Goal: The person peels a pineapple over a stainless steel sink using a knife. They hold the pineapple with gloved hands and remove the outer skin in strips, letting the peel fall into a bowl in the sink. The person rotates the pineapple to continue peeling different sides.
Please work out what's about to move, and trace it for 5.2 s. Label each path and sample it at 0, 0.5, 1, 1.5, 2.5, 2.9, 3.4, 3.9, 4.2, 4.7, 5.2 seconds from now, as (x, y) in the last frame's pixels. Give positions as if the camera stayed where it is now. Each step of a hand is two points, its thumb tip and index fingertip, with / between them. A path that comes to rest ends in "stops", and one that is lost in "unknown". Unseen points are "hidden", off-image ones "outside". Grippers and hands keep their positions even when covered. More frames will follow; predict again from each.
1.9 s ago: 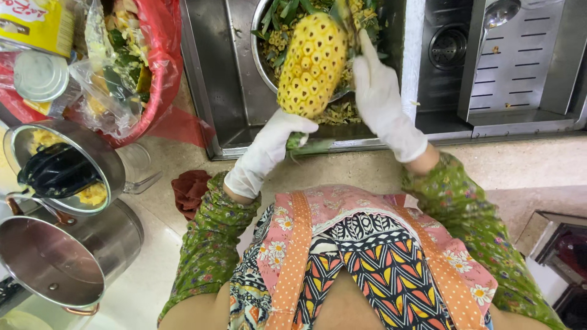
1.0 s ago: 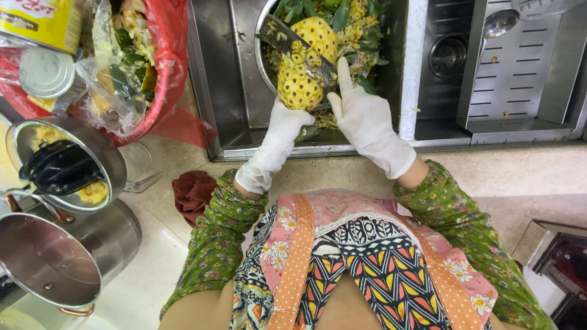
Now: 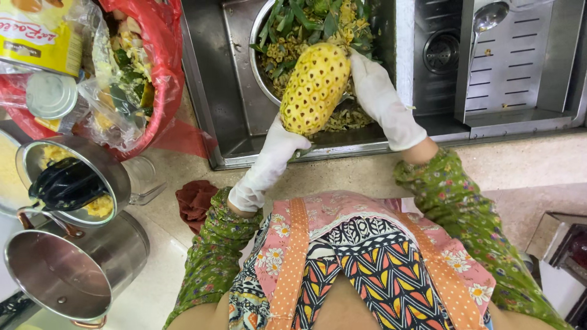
peeled yellow pineapple: (315, 89) (296, 87) (314, 92) (303, 82) (295, 72) (330, 98) (340, 71) (308, 67) stops
long dark-bladed knife: (311, 50) (310, 53) (329, 45) (333, 44) (316, 62) (336, 36) (369, 102) (356, 97) (321, 122) (319, 128) (315, 123)
left hand: (309, 141)/(300, 105) (294, 135)/(278, 106) (297, 140)/(281, 104) (296, 135)/(304, 118) (295, 128)/(302, 126) (307, 150)/(324, 129) (323, 132)/(325, 119) (294, 123)/(292, 110) (289, 120)/(278, 104) (287, 120)/(285, 109) (298, 83)/(284, 49)
right hand: (349, 53)/(346, 43) (333, 79)/(339, 57) (343, 47)/(337, 77) (346, 88)/(355, 59) (337, 105)/(348, 71) (357, 48)/(337, 59) (385, 38)/(350, 58) (348, 116)/(355, 81) (334, 136)/(324, 113) (330, 141)/(319, 119) (319, 129)/(316, 110)

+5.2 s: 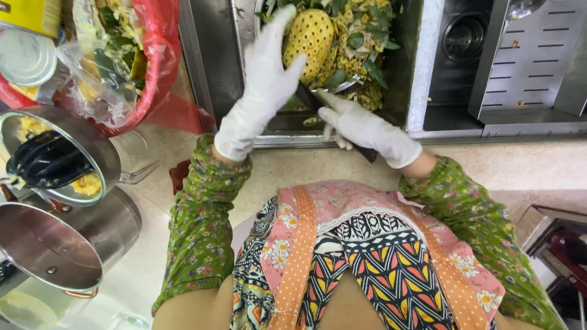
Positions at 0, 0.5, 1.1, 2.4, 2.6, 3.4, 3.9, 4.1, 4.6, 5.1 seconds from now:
peeled yellow pineapple: (309, 44) (309, 39) (317, 28) (340, 28) (362, 30) (345, 21) (349, 35) (351, 32) (344, 20) (333, 32)
long dark-bladed knife: (316, 105) (371, 71) (346, 90) (344, 83) (359, 85) (334, 69) (359, 105) (346, 80) (338, 78) (350, 91)
left hand: (300, 59)/(288, 18) (311, 80)/(296, 72) (316, 79)/(319, 80) (332, 100)/(339, 89) (341, 105)/(349, 93) (337, 101)/(345, 69) (325, 106)/(315, 54) (326, 109)/(320, 61) (333, 91)/(316, 45) (307, 94)/(287, 41)
right hand: (321, 113)/(317, 91) (365, 102)/(371, 78) (370, 121)/(356, 95) (363, 120)/(351, 85) (379, 130)/(367, 97) (355, 115)/(374, 60) (377, 135)/(364, 97) (371, 122)/(363, 82) (354, 129)/(370, 86) (377, 133)/(369, 95)

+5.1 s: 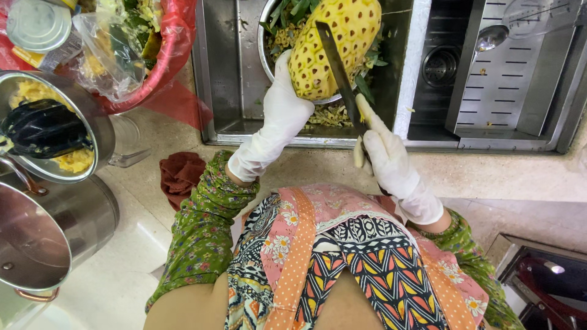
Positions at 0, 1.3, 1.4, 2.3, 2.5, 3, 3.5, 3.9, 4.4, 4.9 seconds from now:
peeled yellow pineapple: (335, 46) (332, 38) (327, 35) (333, 39) (336, 40) (360, 72) (328, 46) (340, 52) (318, 40) (328, 53)
long dark-bladed knife: (349, 96) (338, 88) (333, 89) (350, 79) (370, 62) (359, 133) (359, 87) (348, 80) (334, 94) (355, 58)
left hand: (307, 100)/(293, 49) (313, 95)/(289, 43) (314, 87)/(288, 39) (301, 90)/(280, 38) (303, 92)/(284, 41) (329, 129)/(304, 60) (314, 112)/(317, 64) (314, 120)/(325, 70) (308, 108)/(312, 60) (313, 118)/(302, 56)
right hand: (371, 135)/(365, 101) (357, 139)/(367, 97) (351, 146)/(363, 105) (366, 119)/(365, 81) (380, 107)/(386, 70) (385, 70)/(362, 88) (374, 122)/(373, 84) (363, 115)/(358, 78) (352, 142)/(361, 97) (372, 106)/(368, 66)

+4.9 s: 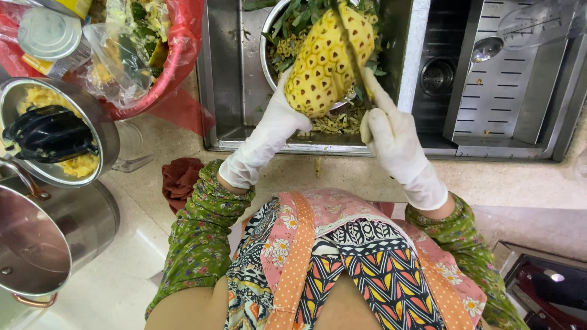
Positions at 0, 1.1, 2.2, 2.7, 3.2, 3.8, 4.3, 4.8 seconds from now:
peeled yellow pineapple: (328, 61) (322, 54) (321, 60) (320, 65) (324, 68) (329, 65) (323, 64) (327, 80)
long dark-bladed knife: (355, 66) (324, 81) (348, 92) (349, 97) (341, 81) (328, 71) (351, 92) (335, 86)
left hand: (314, 124)/(303, 64) (313, 112)/(293, 54) (301, 107)/(281, 53) (300, 112)/(282, 60) (298, 116)/(284, 60) (301, 111)/(287, 59) (293, 110)/(282, 57) (308, 130)/(325, 98)
right hand: (373, 113)/(368, 73) (340, 124)/(353, 80) (370, 138)/(366, 100) (371, 137)/(364, 102) (354, 110)/(354, 74) (342, 118)/(358, 74) (367, 126)/(363, 87) (352, 121)/(346, 86)

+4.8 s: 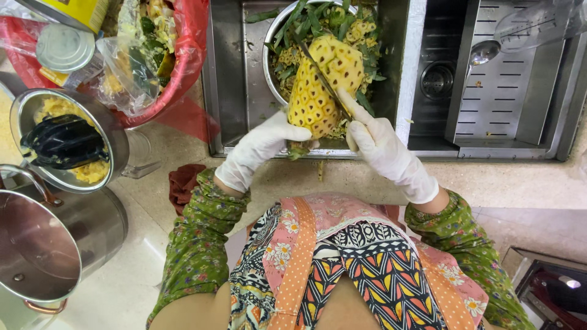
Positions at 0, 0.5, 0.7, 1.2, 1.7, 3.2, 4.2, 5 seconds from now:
peeled yellow pineapple: (325, 86) (331, 70) (330, 73) (322, 76) (331, 83) (327, 87) (320, 87) (317, 76)
long dark-bladed knife: (332, 92) (342, 95) (341, 92) (350, 90) (357, 85) (358, 85) (347, 60) (354, 80)
left hand: (307, 135)/(323, 104) (323, 131)/(315, 86) (324, 132)/(314, 89) (314, 130)/(294, 76) (323, 132)/(300, 72) (306, 128)/(288, 73) (301, 127)/(286, 84) (292, 118)/(281, 81)
right hand: (351, 125)/(343, 91) (361, 144)/(373, 101) (356, 138)/(369, 95) (372, 131)/(368, 89) (373, 122)/(369, 80) (370, 111)/(371, 67) (350, 88)/(362, 41) (364, 120)/(368, 74)

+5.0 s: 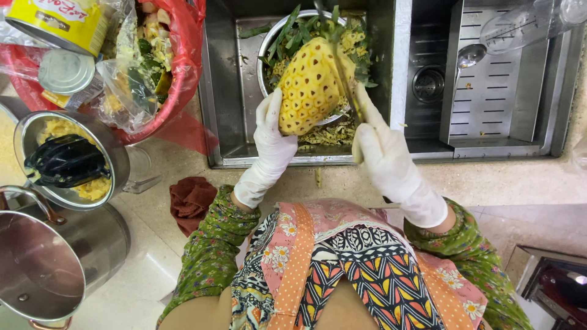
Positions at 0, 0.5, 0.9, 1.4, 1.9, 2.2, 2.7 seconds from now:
peeled yellow pineapple: (314, 86) (317, 98) (333, 94) (323, 83) (325, 80) (329, 83) (320, 73)
long dark-bladed knife: (347, 87) (351, 68) (371, 91) (364, 105) (342, 129) (334, 114) (318, 107)
left hand: (291, 127)/(279, 91) (285, 133)/(292, 107) (309, 153)/(323, 114) (314, 133)/(324, 123) (308, 124)/(313, 130) (313, 129)/(315, 134) (313, 123)/(316, 130)
right hand: (358, 124)/(360, 81) (357, 91)/(354, 57) (381, 71)/(357, 79) (374, 116)/(366, 84) (360, 154)/(350, 126) (350, 135)/(342, 106) (340, 152)/(348, 113)

